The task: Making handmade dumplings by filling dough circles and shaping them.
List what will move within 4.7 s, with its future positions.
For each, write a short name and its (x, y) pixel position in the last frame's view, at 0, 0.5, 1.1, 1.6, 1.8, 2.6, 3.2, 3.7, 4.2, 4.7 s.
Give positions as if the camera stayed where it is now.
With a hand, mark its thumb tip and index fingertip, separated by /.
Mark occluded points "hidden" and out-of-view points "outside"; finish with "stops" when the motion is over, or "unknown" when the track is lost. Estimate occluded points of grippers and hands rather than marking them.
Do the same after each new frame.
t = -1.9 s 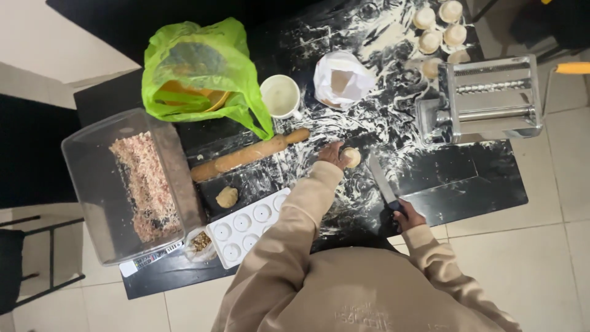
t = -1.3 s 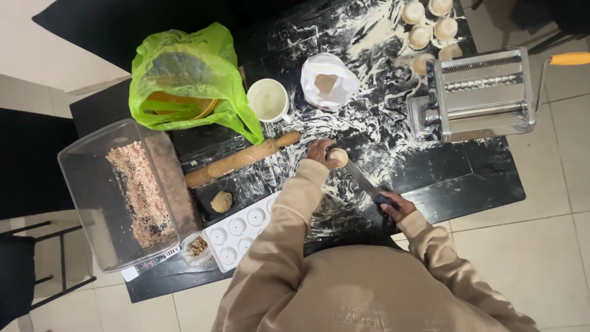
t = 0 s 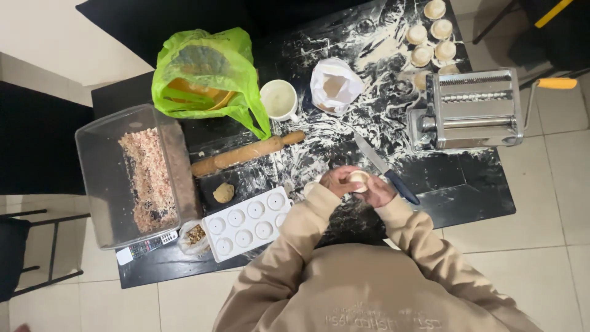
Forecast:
round filled dumpling: (358, 181) (361, 178) (358, 179) (355, 181) (355, 180) (372, 167) (381, 165) (400, 168) (444, 151) (466, 159)
left hand: (360, 185)/(360, 170) (353, 184)/(352, 163) (349, 173)/(345, 164) (348, 172)/(345, 164) (349, 170)/(345, 162) (360, 180)/(361, 172) (373, 186)/(370, 171) (382, 183)/(379, 166) (420, 172)/(411, 149) (475, 174)/(482, 148)
right hand: (370, 180)/(354, 175) (361, 182)/(355, 174) (358, 180)/(352, 173) (355, 183)/(352, 179) (355, 183)/(352, 180) (375, 167)/(368, 161) (384, 164)/(378, 159) (399, 171)/(398, 165) (442, 157)/(440, 147) (453, 168)/(445, 159)

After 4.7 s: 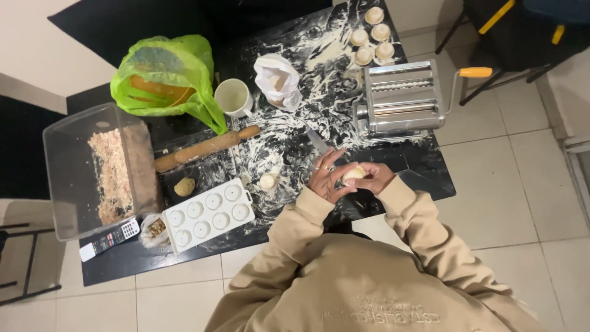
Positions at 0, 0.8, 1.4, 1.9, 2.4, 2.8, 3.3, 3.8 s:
round filled dumpling: (354, 173) (324, 173) (280, 180) (281, 176) (279, 182) (278, 178) (261, 167) (265, 173)
left hand: (354, 188)/(353, 164) (318, 179)/(322, 164) (266, 183)/(276, 174) (256, 178)/(260, 174) (263, 179)/(268, 175) (257, 176)/(261, 171) (240, 166)/(245, 163) (243, 171)/(246, 165)
right hand: (350, 182)/(346, 174) (321, 181)/(318, 174) (280, 189)/(275, 176) (280, 179)/(278, 172) (277, 184)/(276, 177) (282, 176)/(285, 169) (263, 164)/(265, 157) (267, 171)/(271, 162)

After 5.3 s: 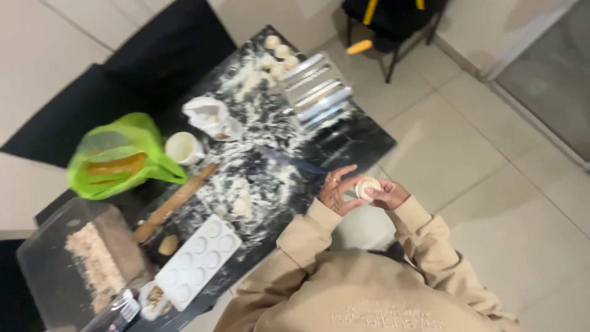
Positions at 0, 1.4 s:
round filled dumpling: (368, 188) (478, 138)
left hand: (364, 202)/(361, 178) (469, 132)/(467, 133)
right hand: (367, 188)/(361, 184) (486, 132)/(474, 133)

